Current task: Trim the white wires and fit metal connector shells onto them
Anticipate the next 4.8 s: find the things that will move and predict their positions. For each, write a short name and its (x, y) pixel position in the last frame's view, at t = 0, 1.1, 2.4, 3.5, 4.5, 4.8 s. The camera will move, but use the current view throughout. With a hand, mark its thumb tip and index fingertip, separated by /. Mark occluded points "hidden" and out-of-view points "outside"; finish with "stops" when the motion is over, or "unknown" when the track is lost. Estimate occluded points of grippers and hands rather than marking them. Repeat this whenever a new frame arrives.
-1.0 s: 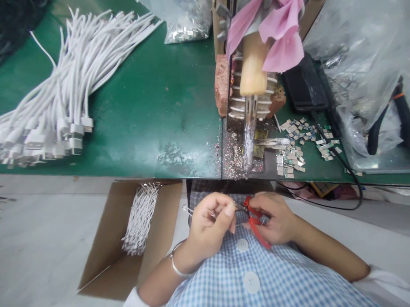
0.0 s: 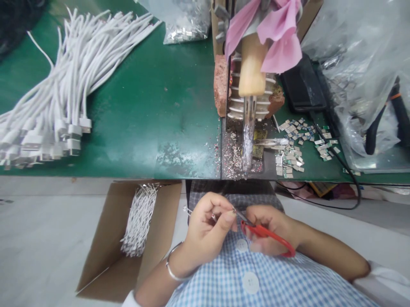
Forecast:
red-handled scissors: (259, 230) (248, 231) (262, 222) (262, 224) (260, 219) (262, 216)
small bunch of white wires: (210, 217) (203, 223) (215, 230) (217, 229) (217, 228) (215, 223)
left hand: (232, 211)/(230, 212) (222, 214)/(227, 214) (250, 224)/(241, 228) (249, 229)/(241, 233) (239, 218)/(243, 230) (234, 217)/(238, 222)
right hand: (246, 244)/(254, 235) (227, 243)/(238, 229) (266, 224)/(264, 225) (265, 230)/(265, 227) (258, 219)/(261, 221) (259, 236)/(260, 215)

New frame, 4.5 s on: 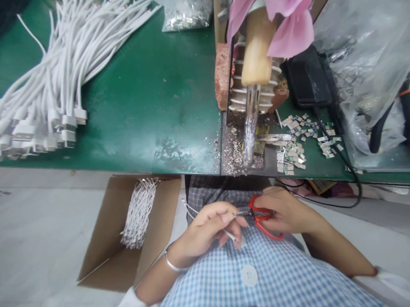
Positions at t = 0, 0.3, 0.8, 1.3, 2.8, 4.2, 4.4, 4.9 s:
red-handled scissors: (259, 216) (261, 213) (255, 211) (254, 211) (255, 226) (250, 224) (251, 224) (252, 217)
small bunch of white wires: (215, 223) (213, 219) (213, 216) (213, 217) (213, 218) (212, 218) (212, 215) (209, 217)
left hand: (238, 214)/(242, 226) (233, 213)/(236, 218) (233, 210)/(235, 213) (234, 211)/(235, 214) (233, 214)/(240, 216) (232, 216)/(240, 220) (231, 210)/(238, 211) (227, 209)/(234, 208)
right hand: (257, 215)/(260, 218) (257, 233)/(258, 212) (249, 215)/(251, 208) (248, 214)/(250, 208) (241, 232)/(248, 222) (239, 225)/(249, 222) (233, 233)/(244, 222) (238, 227)/(245, 220)

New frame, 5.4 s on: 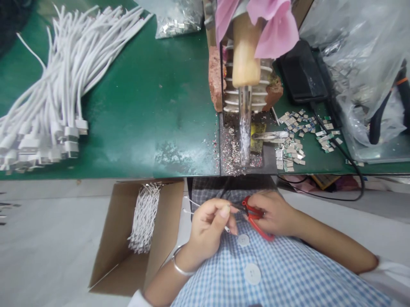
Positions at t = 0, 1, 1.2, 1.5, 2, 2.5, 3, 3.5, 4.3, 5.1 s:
left hand: (228, 209)/(236, 212) (221, 213)/(233, 203) (223, 214)/(234, 208) (229, 216)/(236, 218) (228, 207)/(235, 209) (227, 207)/(235, 215) (229, 207)/(236, 216) (231, 208)/(238, 217) (226, 204)/(232, 206) (229, 205)/(232, 208)
right hand: (246, 212)/(257, 217) (252, 212)/(258, 215) (252, 209)/(258, 215) (245, 214)/(254, 221) (241, 223)/(253, 219) (249, 206)/(251, 211) (252, 204)/(256, 212) (250, 207)/(258, 215) (246, 214)/(253, 213) (249, 207)/(253, 207)

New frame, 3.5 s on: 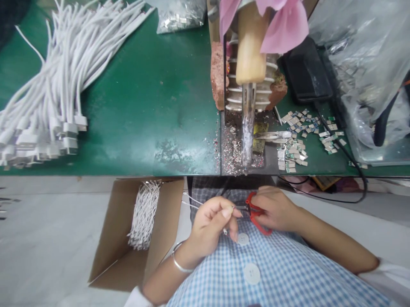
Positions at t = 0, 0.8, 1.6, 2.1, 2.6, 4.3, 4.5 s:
red-handled scissors: (254, 211) (253, 212) (255, 208) (255, 208) (254, 208) (403, 119) (403, 119)
left hand: (232, 208)/(238, 218) (226, 204)/(232, 206) (229, 205)/(233, 208) (231, 206)/(233, 209) (232, 206)/(232, 209) (229, 210)/(231, 210) (235, 209)/(236, 210)
right hand: (251, 207)/(258, 215) (246, 214)/(253, 213) (250, 208)/(253, 208) (250, 208)/(253, 208) (248, 206)/(255, 211) unknown

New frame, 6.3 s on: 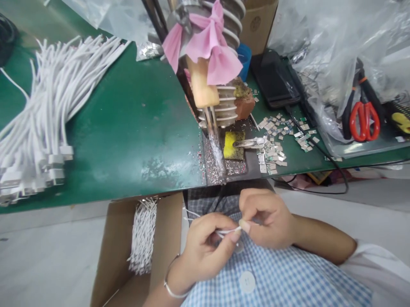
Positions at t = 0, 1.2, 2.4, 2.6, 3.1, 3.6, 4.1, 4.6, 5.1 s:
small bunch of white wires: (222, 232) (210, 216) (205, 226) (205, 227) (205, 227) (200, 211) (197, 205) stops
small metal connector: hidden (305, 143) (233, 214) (231, 213) (235, 213) (228, 196) (227, 186) (228, 183) (227, 182)
thin solder wire: hidden hidden (238, 220) (236, 221) (241, 216) (235, 207) (234, 199) (232, 198) (230, 195)
left hand: (235, 232)/(238, 236) (223, 214)/(216, 214) (223, 217)/(222, 225) (224, 216)/(222, 225) (227, 216)/(222, 226) (223, 200)/(216, 208) (222, 191)/(214, 199) (221, 191)/(214, 198) (220, 187)/(212, 196)
right hand: (241, 226)/(251, 233) (309, 144)/(309, 148) (245, 212)/(238, 223) (240, 213)/(233, 219) (241, 216)/(233, 211) (245, 204)/(242, 211) (245, 204)/(241, 213) (244, 201)/(240, 210) (242, 198)/(237, 206)

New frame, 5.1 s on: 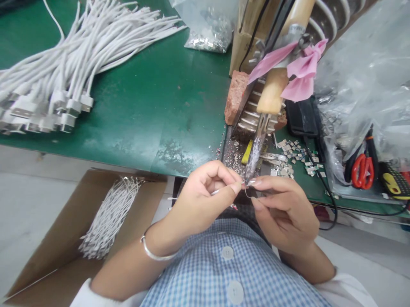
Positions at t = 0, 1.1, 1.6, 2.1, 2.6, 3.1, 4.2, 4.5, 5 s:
small metal connector: (250, 182) (248, 185) (247, 187) (245, 191) (248, 185) (244, 189) (248, 184) stops
left hand: (241, 185)/(234, 191) (241, 190)/(235, 195) (240, 192)/(234, 199) (239, 195)/(233, 202) (240, 189)/(233, 194) (241, 195)/(233, 197) (237, 190)/(233, 193) stops

